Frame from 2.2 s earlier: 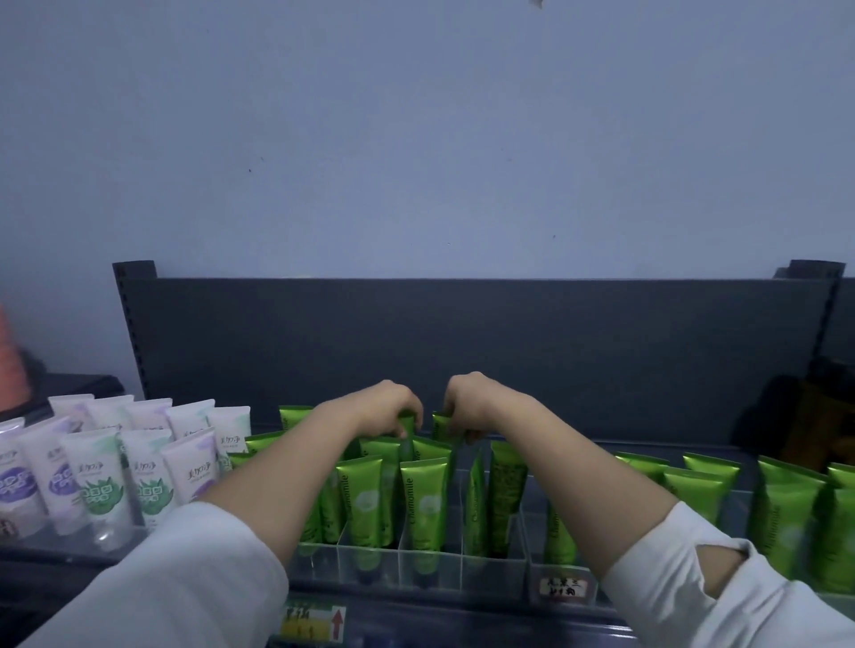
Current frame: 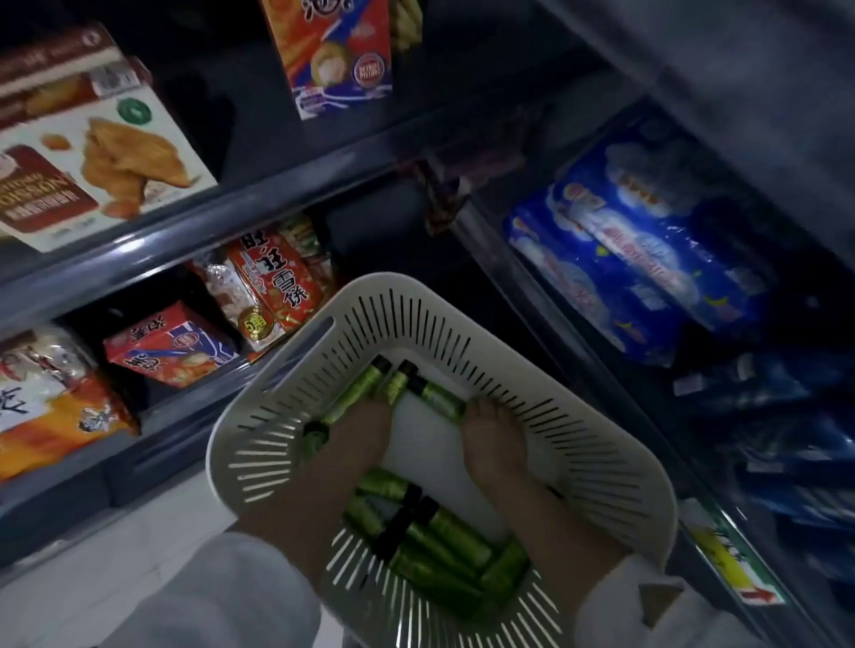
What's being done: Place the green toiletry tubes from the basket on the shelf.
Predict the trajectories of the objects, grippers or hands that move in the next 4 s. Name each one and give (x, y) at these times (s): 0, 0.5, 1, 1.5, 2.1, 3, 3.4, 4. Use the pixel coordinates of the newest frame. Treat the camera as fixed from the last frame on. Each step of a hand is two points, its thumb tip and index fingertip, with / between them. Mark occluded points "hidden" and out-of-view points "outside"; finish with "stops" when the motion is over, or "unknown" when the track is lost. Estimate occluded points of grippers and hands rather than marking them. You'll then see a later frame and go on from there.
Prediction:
green tube with black cap: (393, 387) (401, 390) (400, 371) (621, 42) hidden hidden hidden hidden
green tube with black cap: (446, 402) (446, 423) (475, 419) (835, 366) hidden hidden hidden hidden
left hand: (377, 419)/(375, 393) (389, 422)/(378, 400) (375, 370)/(377, 362) unknown
right hand: (472, 440)/(476, 415) (464, 449)/(473, 437) (496, 418)/(492, 413) unknown

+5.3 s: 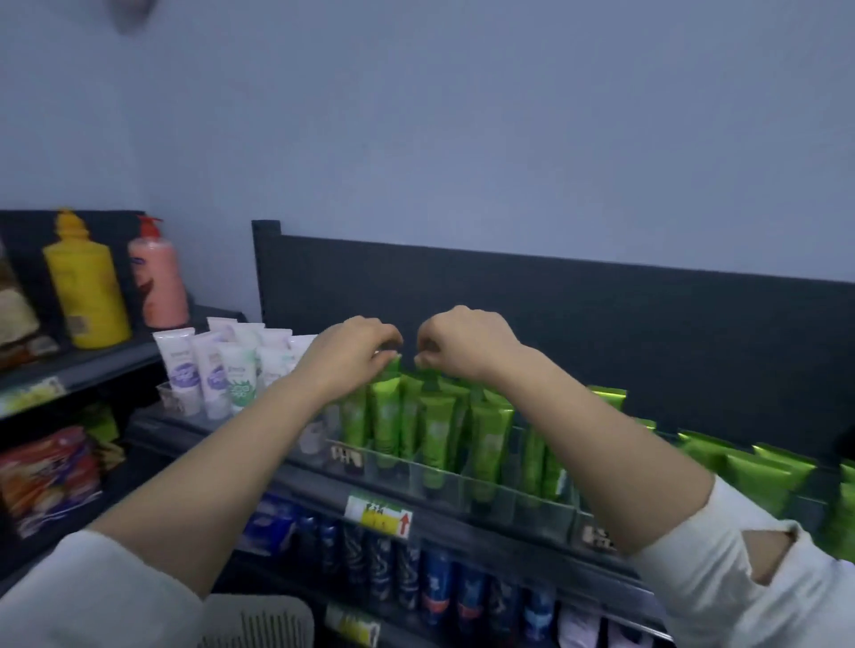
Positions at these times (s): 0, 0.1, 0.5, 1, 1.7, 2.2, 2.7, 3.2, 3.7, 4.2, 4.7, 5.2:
green tube with black cap: hidden hidden hidden outside outside outside outside (91, 574) (114, 382) (484, 252) (737, 337) (718, 403)
green tube with black cap: hidden hidden hidden outside outside outside outside (159, 568) (206, 418) (598, 275) (772, 388) (772, 433)
left hand: (394, 346)/(403, 338) (331, 351)/(340, 343) (142, 474)/(151, 467) (110, 633)/(132, 616) outside outside outside (109, 594)/(138, 559) (204, 367)/(183, 358) (485, 240)/(464, 243) (689, 324)/(688, 306) (689, 404)/(686, 377)
right hand: (415, 350)/(418, 347) (355, 360)/(356, 355) (177, 476)/(196, 464) (177, 624)/(182, 619) outside outside outside (224, 566)/(219, 550) (290, 380)/(303, 370) (638, 247)/(643, 231) (754, 349)/(751, 340) (752, 434)/(745, 423)

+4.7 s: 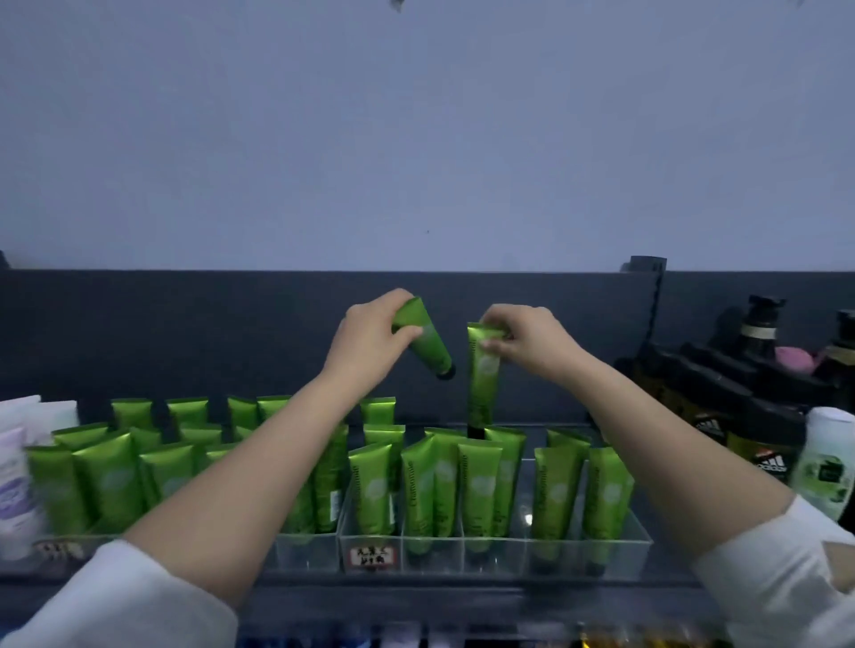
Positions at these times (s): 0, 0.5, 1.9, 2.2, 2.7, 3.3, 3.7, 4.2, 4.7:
green tube with black cap: (425, 337) (444, 398) hidden hidden hidden hidden hidden hidden hidden
green tube with black cap: (482, 375) (496, 414) hidden hidden hidden hidden hidden hidden hidden
left hand: (420, 326)/(418, 309) (445, 399)/(447, 372) outside outside outside outside outside outside outside
right hand: (481, 340)/(479, 333) (499, 415)/(493, 406) outside outside outside outside outside outside outside

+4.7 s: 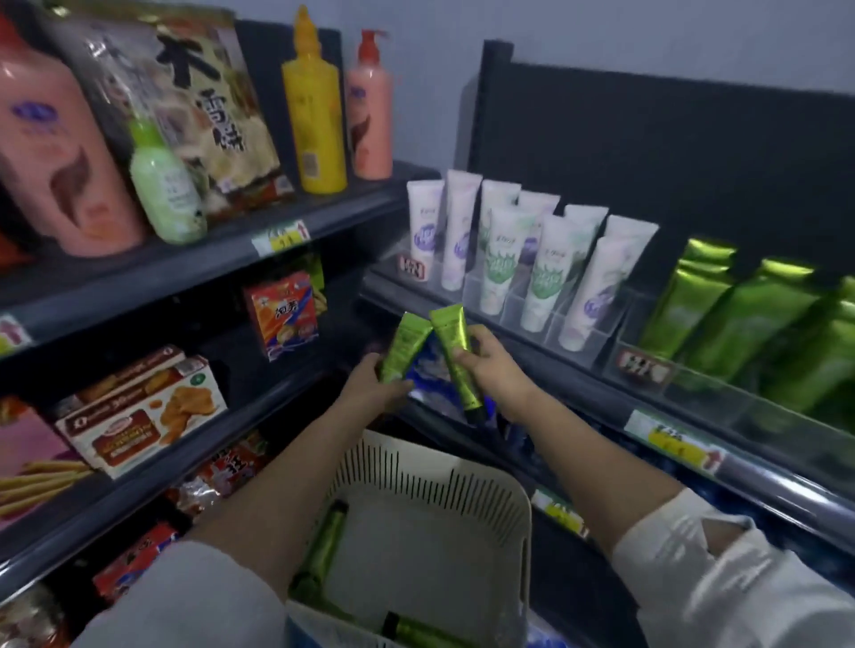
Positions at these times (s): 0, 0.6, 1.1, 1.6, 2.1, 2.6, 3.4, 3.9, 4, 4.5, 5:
green tube with black cap: (403, 350) (732, 148) outside outside outside outside outside outside outside outside outside
green tube with black cap: (460, 361) outside outside outside outside outside outside outside outside hidden hidden
left hand: (410, 383)/(397, 367) (749, 161)/(738, 107) outside outside outside outside outside outside outside outside outside
right hand: (452, 348)/(453, 339) outside outside outside outside outside outside outside outside outside outside

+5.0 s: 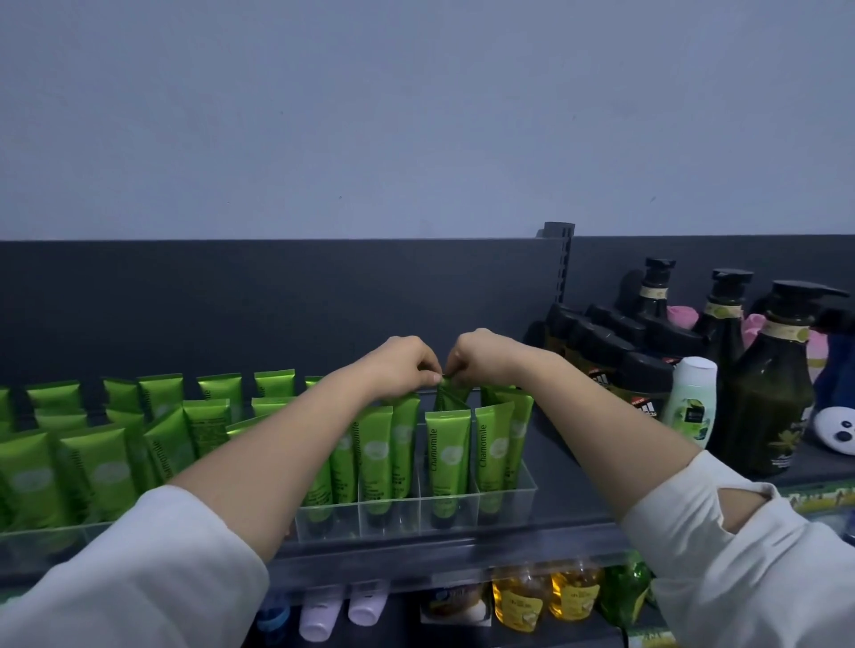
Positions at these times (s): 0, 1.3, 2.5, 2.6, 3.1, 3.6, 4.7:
left hand: (439, 376)/(441, 377) (52, 359)/(48, 346) outside outside outside outside outside
right hand: (455, 382)/(444, 380) (110, 353)/(113, 336) outside outside outside outside outside

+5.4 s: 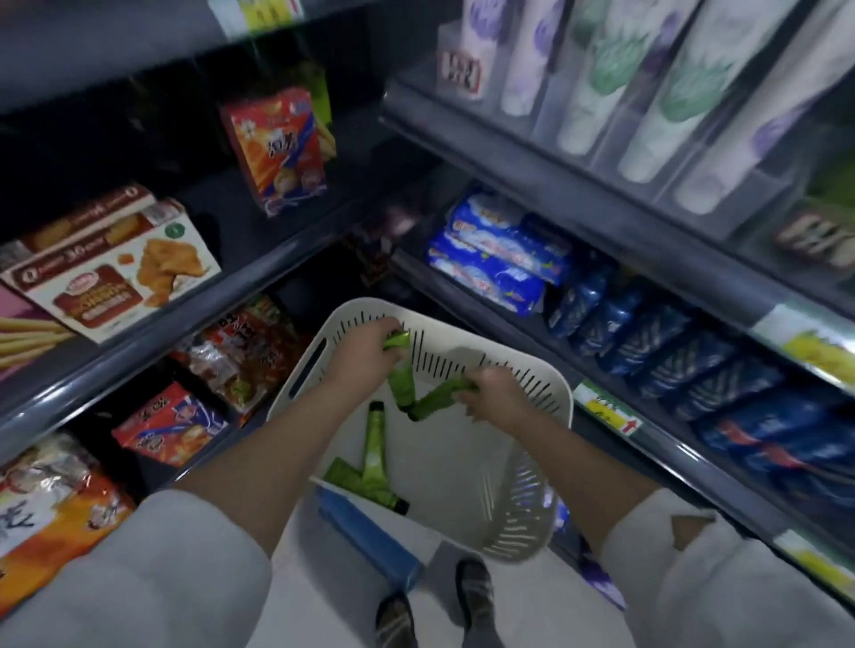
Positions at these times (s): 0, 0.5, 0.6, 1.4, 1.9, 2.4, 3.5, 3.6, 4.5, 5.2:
green tube with black cap: (401, 371) (584, 259) (687, 243) hidden hidden outside outside outside outside outside
green tube with black cap: (441, 397) (628, 297) (730, 292) hidden hidden outside outside outside outside outside
left hand: (402, 346)/(403, 333) (606, 217)/(576, 211) (717, 196)/(679, 185) unknown
right hand: (456, 394)/(458, 398) (635, 264)/(646, 278) (738, 249)/(752, 264) unknown

